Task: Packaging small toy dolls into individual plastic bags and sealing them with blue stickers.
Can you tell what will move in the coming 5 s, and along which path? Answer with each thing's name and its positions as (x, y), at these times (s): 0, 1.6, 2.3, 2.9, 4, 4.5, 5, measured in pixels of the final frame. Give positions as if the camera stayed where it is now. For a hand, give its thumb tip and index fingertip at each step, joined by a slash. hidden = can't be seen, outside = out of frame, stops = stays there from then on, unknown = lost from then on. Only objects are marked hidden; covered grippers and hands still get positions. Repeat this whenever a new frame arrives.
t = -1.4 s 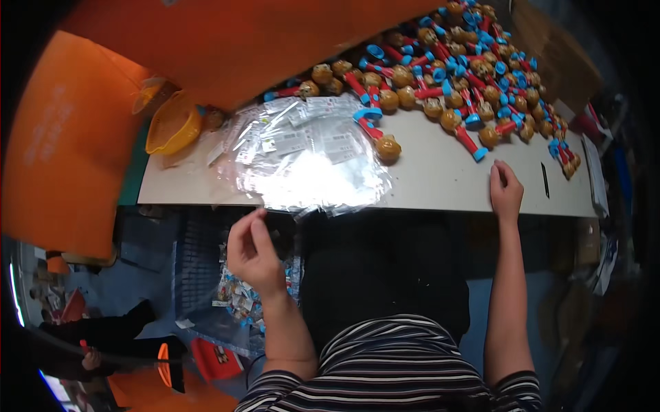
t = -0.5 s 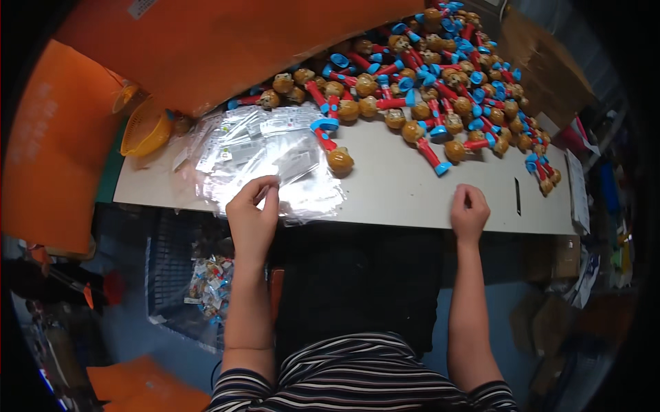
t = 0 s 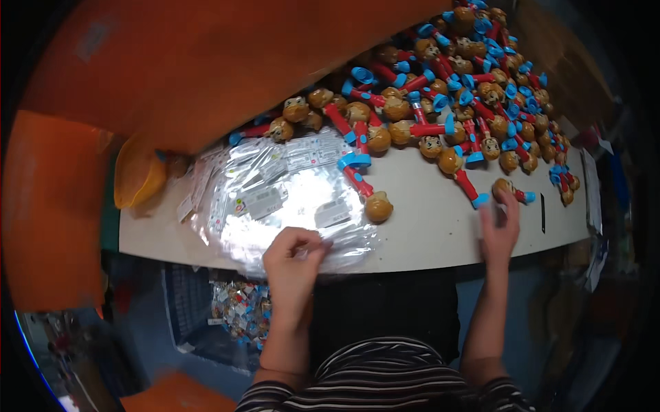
toy doll with brown head, red body and blue base: (462, 178) (462, 178) (462, 178) (462, 178) (472, 191) (471, 259) (459, 260)
clear plastic bag with barcode label: (332, 209) (418, 230) (403, 206) (407, 202) (417, 206) (423, 199) (419, 200)
left hand: (320, 248)/(320, 243) (434, 285)/(439, 281) (435, 260)/(435, 248) (437, 252)/(435, 237) (433, 246)/(435, 240) (443, 239)/(447, 230) (452, 243)/(457, 234)
right hand: (485, 206)/(498, 190) (469, 258)/(446, 272) (445, 252)/(437, 250) (443, 238)/(440, 244) (482, 216)/(486, 207) (477, 278)/(484, 270) (472, 268)/(459, 274)

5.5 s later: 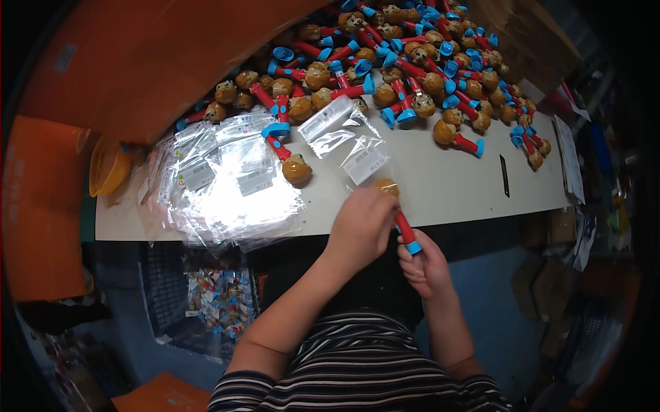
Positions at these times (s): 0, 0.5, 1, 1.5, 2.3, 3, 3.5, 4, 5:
toy doll with brown head, red body and blue base: (399, 218) (393, 207) (364, 192) (357, 177) (362, 174) stops
clear plastic bag with barcode label: (359, 161) (353, 164) (350, 169) (356, 173) stops
yellow plastic basket: (108, 167) (108, 167) (108, 167) (108, 167) (101, 171) (100, 190) (305, 146) (451, 166) (457, 126)
left hand: (391, 214)/(394, 204) (382, 211)/(382, 202) (382, 223)/(384, 212) (369, 228)/(370, 211) (115, 195)/(103, 196) (106, 230)/(100, 225) (274, 236)/(282, 230) (449, 232)/(455, 219) (362, 253)/(347, 238)
right hand: (420, 228)/(403, 237) (398, 236)/(408, 221) (394, 229)/(415, 201) (385, 217)/(395, 202) (434, 224)/(437, 206) (416, 211)/(415, 200) (454, 201)/(440, 188) (489, 190)/(478, 183) (397, 251)/(402, 240)

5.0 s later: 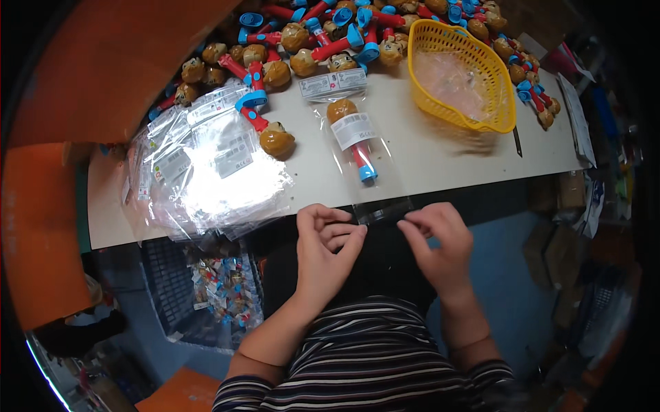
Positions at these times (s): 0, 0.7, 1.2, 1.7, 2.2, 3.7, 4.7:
clear plastic bag with barcode label: (356, 142) (356, 139) (356, 139) (355, 138) (356, 134) (367, 133) (370, 139)
left hand: (364, 229)/(344, 213) (357, 215)/(370, 213) (356, 213)/(372, 211) (358, 210)/(369, 211) (354, 199)/(368, 204) (351, 201)/(361, 203) (355, 216)/(365, 199)
right hand: (404, 224)/(409, 210) (377, 222)/(372, 212) (376, 225)/(377, 216) (376, 223)/(371, 214) (389, 239)/(388, 233) (549, 145)/(535, 130) (423, 209)/(419, 190)

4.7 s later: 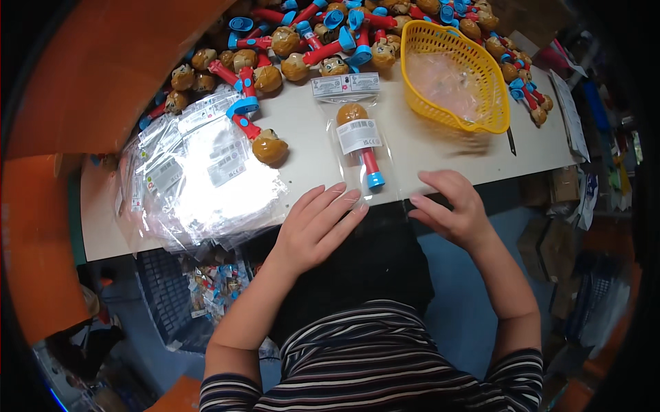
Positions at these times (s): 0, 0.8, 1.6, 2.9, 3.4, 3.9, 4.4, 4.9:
toy doll with brown head, red body and blue base: (362, 145) (362, 145) (369, 157) (367, 160) (368, 176) (374, 198) (200, 301) hidden
clear plastic bag with barcode label: (362, 145) (364, 148) (366, 152) (363, 154) (364, 167) (371, 187) (197, 299) hidden
clear plastic bag with barcode label: hidden hidden hidden hidden hidden hidden (236, 190) (240, 175)
left hand: (350, 223)/(359, 206) (352, 218)/(360, 205) (351, 205)/(342, 208) (339, 189)/(321, 174) (355, 220)/(334, 184) (358, 227)/(351, 209) (188, 316)/(186, 314) (281, 221)/(272, 206)
right hand: (417, 213)/(413, 195) (406, 202)/(395, 195) (407, 196)/(406, 201) (411, 180)/(401, 174) (401, 215)/(397, 192) (393, 241)/(391, 220) (299, 237)/(285, 210) (290, 156)/(283, 127)

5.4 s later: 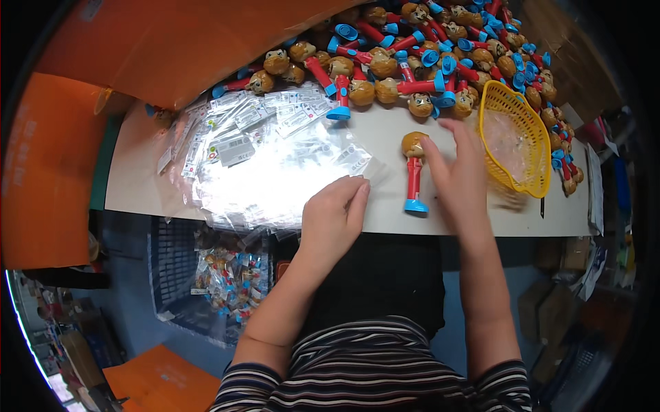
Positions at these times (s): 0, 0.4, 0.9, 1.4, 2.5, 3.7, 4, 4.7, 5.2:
toy doll with brown head, red body and blue base: (415, 172) (415, 172) (415, 172) (429, 178) (418, 220) (405, 193) (384, 190) (365, 192) (353, 195)
clear plastic bag with barcode label: (338, 157) (341, 159) (343, 168) (355, 169) (374, 158) (393, 181) (375, 181) (358, 182) (352, 182)
left hand: (366, 188)/(365, 182) (361, 202)/(356, 185) (355, 202)/(351, 187) (370, 203)/(370, 197) (404, 196)/(406, 189) (421, 235)/(427, 224) (406, 236)/(410, 226) (379, 241)/(386, 230) (393, 245)/(391, 238)
right hand: (424, 145)/(436, 131) (371, 187)/(367, 191) (365, 189)/(384, 197) (424, 200)/(440, 179) (417, 230)/(426, 215) (427, 225)/(443, 215) (412, 225)/(422, 204) (411, 226)/(410, 218) (408, 232)/(386, 233)

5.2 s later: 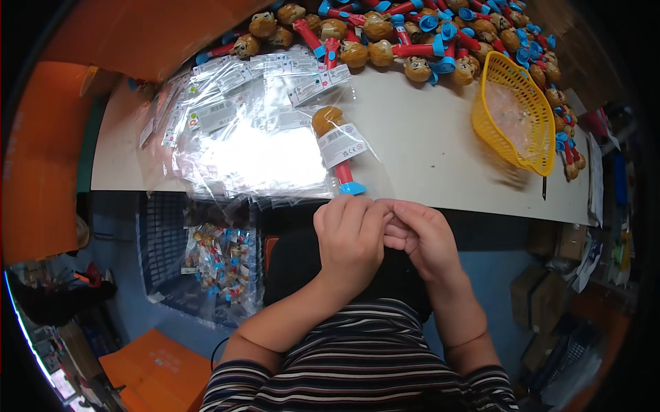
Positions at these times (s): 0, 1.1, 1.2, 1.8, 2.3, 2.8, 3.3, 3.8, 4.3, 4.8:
toy doll with brown head, red body and blue base: (338, 151) (369, 140) (380, 137) (379, 119) (379, 119) (366, 148) (372, 147) (371, 151) (153, 237) hidden
clear plastic bag with barcode label: (339, 145) (360, 139) (365, 138) (352, 106) (366, 136) (368, 142) (371, 143) (369, 145) (154, 226) hidden
clear plastic bag with barcode label: hidden hidden hidden hidden hidden hidden hidden (308, 140) (316, 150) (331, 154)
thin adhesive backing strip: hidden (315, 199) (295, 186) hidden hidden hidden hidden hidden hidden hidden
left hand: (385, 216)/(383, 209) (273, 183)/(278, 188) (264, 152)/(275, 154) (487, 85)/(494, 84) (336, 216)/(347, 189) (342, 208)/(342, 204) (350, 198)/(339, 194) (356, 190)/(341, 170) (167, 279)/(163, 296) (257, 226)/(254, 217)
right hand: (401, 203)/(378, 203) (406, 196)/(391, 199) (405, 197)/(390, 199) (393, 197)/(378, 198) (414, 205)/(407, 193) (410, 202)/(412, 200) (407, 194)/(408, 200) (406, 191)/(408, 181) (370, 221)/(370, 220) (365, 206)/(355, 206)

